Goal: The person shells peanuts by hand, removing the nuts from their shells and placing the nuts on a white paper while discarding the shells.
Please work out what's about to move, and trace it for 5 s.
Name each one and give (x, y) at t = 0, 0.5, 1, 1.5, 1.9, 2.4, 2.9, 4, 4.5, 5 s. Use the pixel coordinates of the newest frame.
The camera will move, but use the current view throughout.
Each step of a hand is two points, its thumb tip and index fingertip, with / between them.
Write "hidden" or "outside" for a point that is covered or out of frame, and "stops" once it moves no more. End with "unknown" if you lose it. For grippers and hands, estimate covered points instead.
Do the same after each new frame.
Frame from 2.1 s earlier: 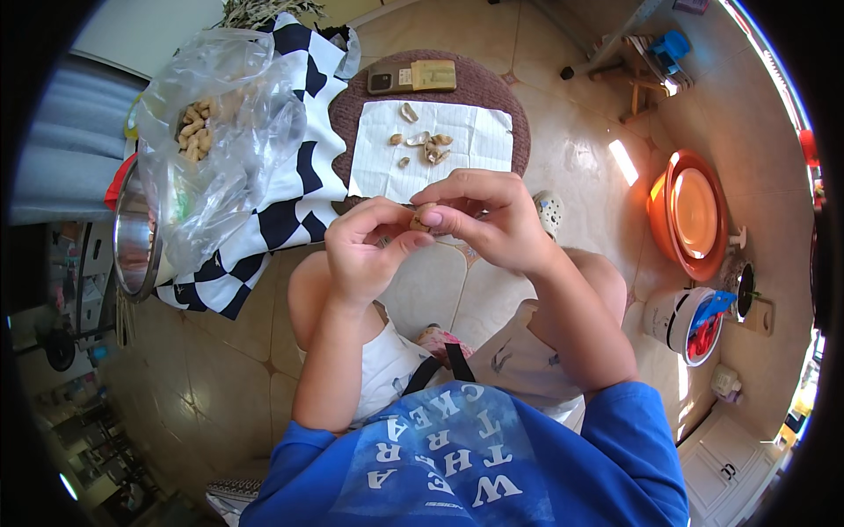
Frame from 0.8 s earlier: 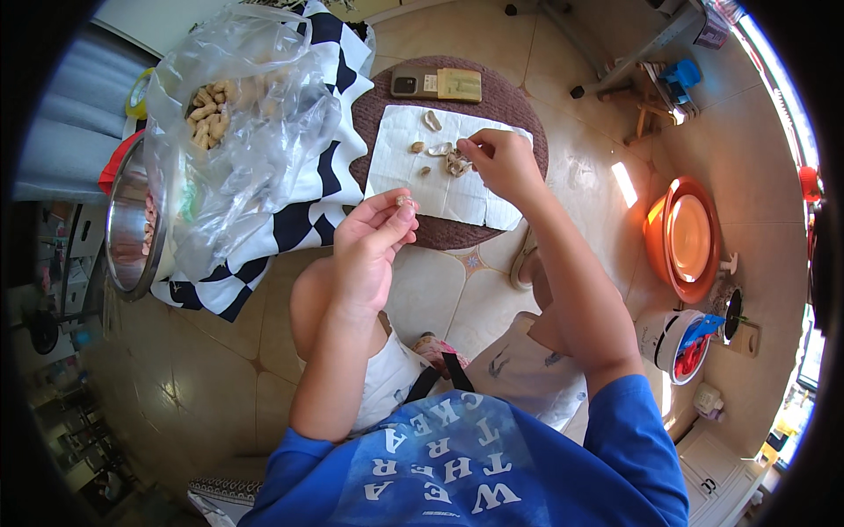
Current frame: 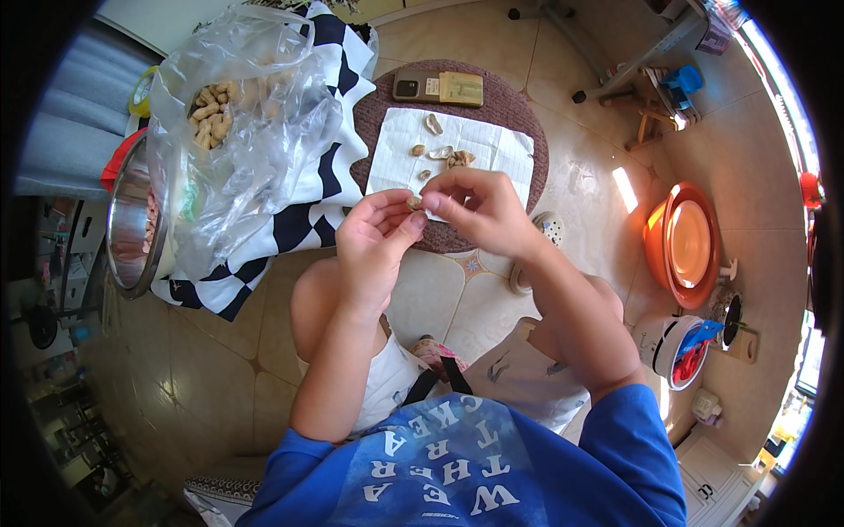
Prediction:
small cracked peanut pod: (415, 203) (424, 203) (417, 212) (426, 219) (426, 225) (427, 232) (427, 240) (416, 220) stops
left hand: (419, 216)/(410, 191) (417, 203)/(417, 202) (399, 194)/(414, 202) (409, 202)/(418, 221) (443, 232)/(452, 271) (421, 212)/(449, 233) (397, 198)/(429, 235) (395, 194)/(429, 233) (416, 204)/(439, 235) (385, 196)/(410, 225)
right hand: (427, 201)/(428, 198) (434, 213)/(430, 201) (434, 230)/(435, 214) (439, 233)/(446, 222) (455, 266)/(462, 252) (443, 249)/(446, 234) (440, 246)/(445, 237) (425, 228)/(425, 216) (436, 244)/(440, 231) (417, 228)/(427, 221)

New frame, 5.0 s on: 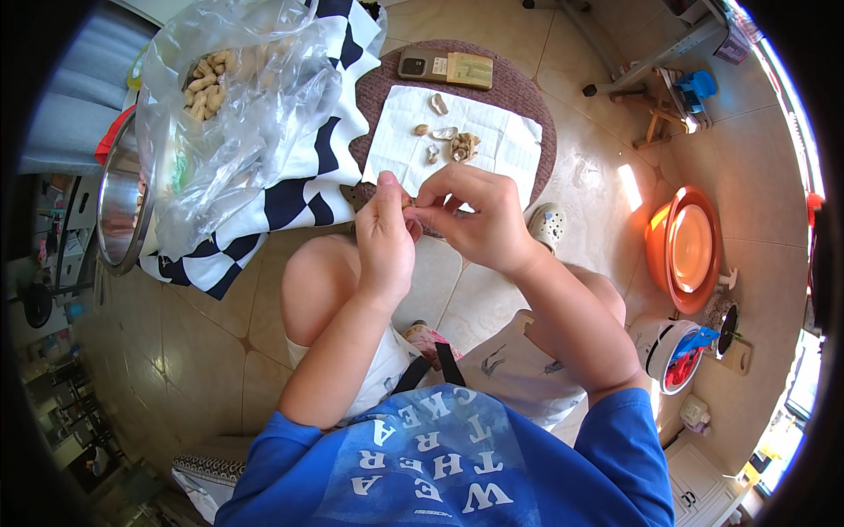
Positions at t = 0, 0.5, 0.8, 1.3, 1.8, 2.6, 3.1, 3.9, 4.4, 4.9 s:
small cracked peanut pod: (407, 203) (392, 196) (404, 209) (428, 233) (428, 218) hidden hidden hidden hidden hidden
left hand: (383, 175)/(408, 206) (365, 166)/(380, 214) (394, 170)/(417, 218) (404, 193)/(416, 253) (402, 179)/(437, 243) (443, 117)/(427, 125) (456, 127)/(439, 139) (459, 118)/(514, 156) (543, 282)/(532, 160) (447, 197)/(539, 200)
right hand: (415, 210)/(426, 203) (447, 160)/(458, 144) (425, 210)/(423, 204) (436, 227)/(433, 217) (439, 221)/(435, 214) (522, 132)/(524, 126) (534, 140)/(531, 134) (342, 252)/(334, 185) (572, 163)/(529, 145) (469, 246)/(464, 210)

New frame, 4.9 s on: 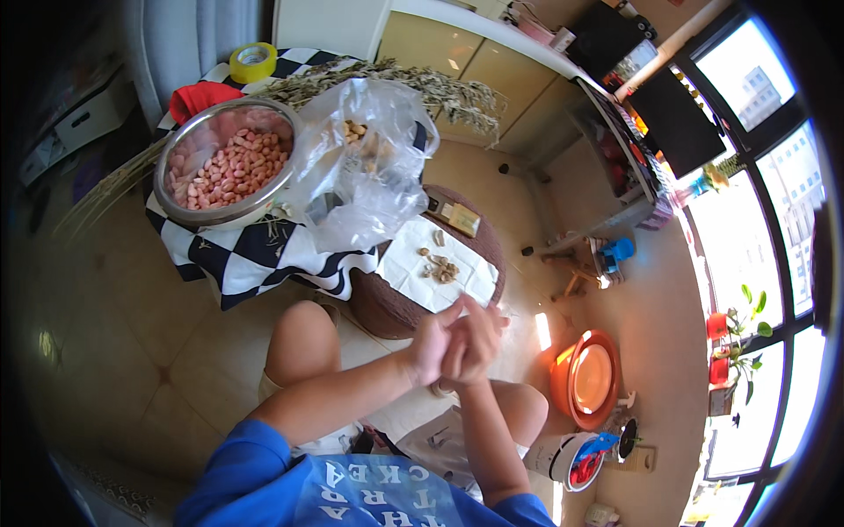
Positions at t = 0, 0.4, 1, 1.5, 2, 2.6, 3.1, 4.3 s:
whole tan peanut pod: hidden hidden hidden hidden hidden (510, 251) hidden (471, 316)
left hand: (459, 296)/(501, 312) (494, 298)/(498, 256) (474, 313)/(475, 315) (470, 316)/(467, 318) (480, 321)/(477, 323) (488, 267)/(472, 280) (501, 274)/(476, 297) (478, 345)/(454, 309)
right hand: (461, 329)/(464, 307) (528, 324)/(472, 287) (379, 153)/(387, 156) (398, 164)/(415, 155) (393, 177)/(397, 175) (524, 251)/(499, 254) (482, 298)/(494, 291) (457, 321)/(464, 322)

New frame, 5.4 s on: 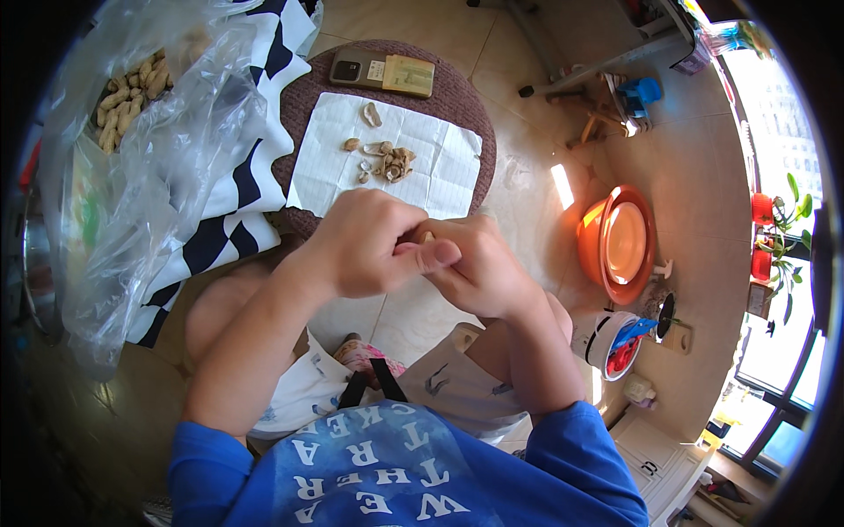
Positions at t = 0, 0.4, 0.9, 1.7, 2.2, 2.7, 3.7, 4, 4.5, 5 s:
whole tan peanut pod: (429, 238) (424, 236) (418, 233) (424, 231) (427, 230) (425, 219) (431, 248) (473, 249) (478, 201) (460, 190)
left hand: (455, 256)/(391, 248) (434, 212)/(399, 224) (444, 273)/(387, 240) (436, 222)/(424, 263) (444, 245)/(452, 186) (451, 234)/(458, 189) (466, 244)/(441, 262) (497, 249)/(468, 274) (512, 205)/(482, 235) (490, 194)/(473, 224)
right hand: (414, 256)/(423, 256) (397, 250)/(413, 246) (401, 251)/(407, 254) (403, 249)/(410, 269) (397, 261)/(408, 253) (393, 268)/(392, 231) (410, 294)/(408, 198) (473, 270)/(445, 202) (526, 211)/(449, 173) (487, 186)/(451, 175)

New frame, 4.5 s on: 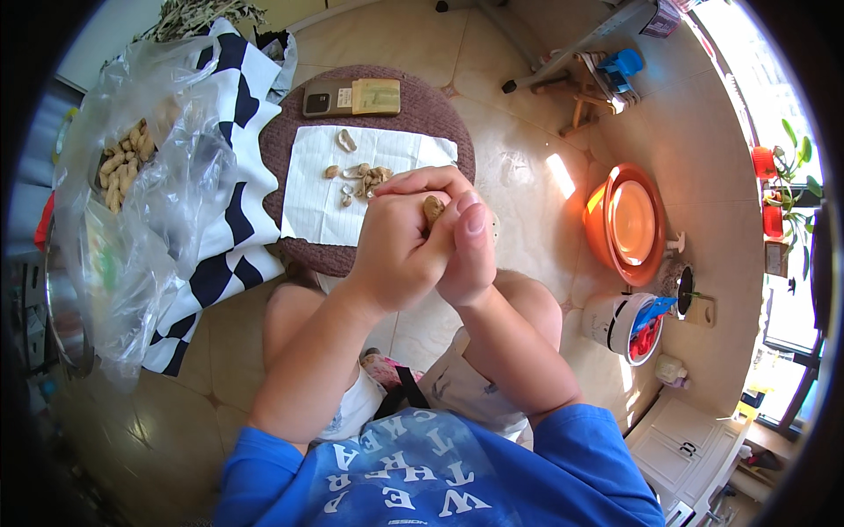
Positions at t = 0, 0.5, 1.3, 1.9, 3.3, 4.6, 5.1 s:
whole tan peanut pod: (434, 209) (420, 201) (398, 217) (395, 205) (434, 240) (411, 223) (446, 262)
left hand: (467, 208)/(449, 240) (451, 199)/(441, 231) (427, 211)/(415, 259) (421, 202)/(424, 246) (460, 251)/(456, 263) (444, 232)/(435, 258) (466, 268)/(474, 272)
right hand: (472, 212)/(406, 187) (442, 193)/(408, 189) (395, 265)/(390, 209) (413, 233)/(391, 211) (445, 209)/(409, 220) (426, 238)/(384, 197) (450, 263)/(412, 243)

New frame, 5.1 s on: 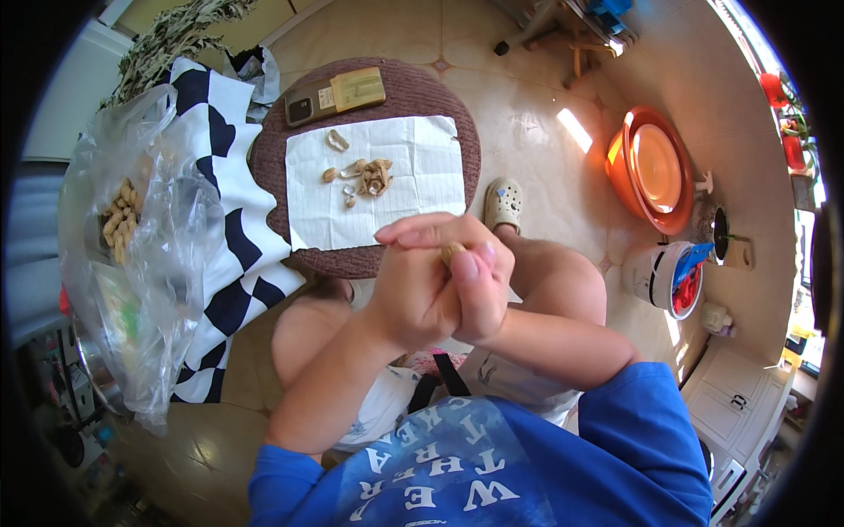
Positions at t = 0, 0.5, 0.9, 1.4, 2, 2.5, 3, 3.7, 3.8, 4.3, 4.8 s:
whole tan peanut pod: (451, 253) (387, 214) (409, 218) hidden hidden (358, 183) (359, 193) (389, 179) (399, 170) (412, 172) (390, 191)
left hand: (474, 256)/(486, 257) (408, 205)/(406, 234) (433, 224)/(409, 239) (426, 187)/(421, 207) (370, 189)/(406, 222) (323, 173)/(357, 197) (334, 168)/(353, 180) (308, 145)/(324, 156) (318, 144)/(322, 147) (336, 187)/(329, 186) (351, 209)/(364, 209)
right hand: (453, 256)/(409, 241) (395, 205)/(392, 190) (408, 192)/(425, 199) (432, 158)/(428, 213) (393, 169)/(398, 207) (361, 191)/(369, 184) (366, 200)/(367, 182) (390, 190)/(403, 171) (393, 180)/(409, 162) (407, 184)/(424, 167) (384, 204)/(404, 184)

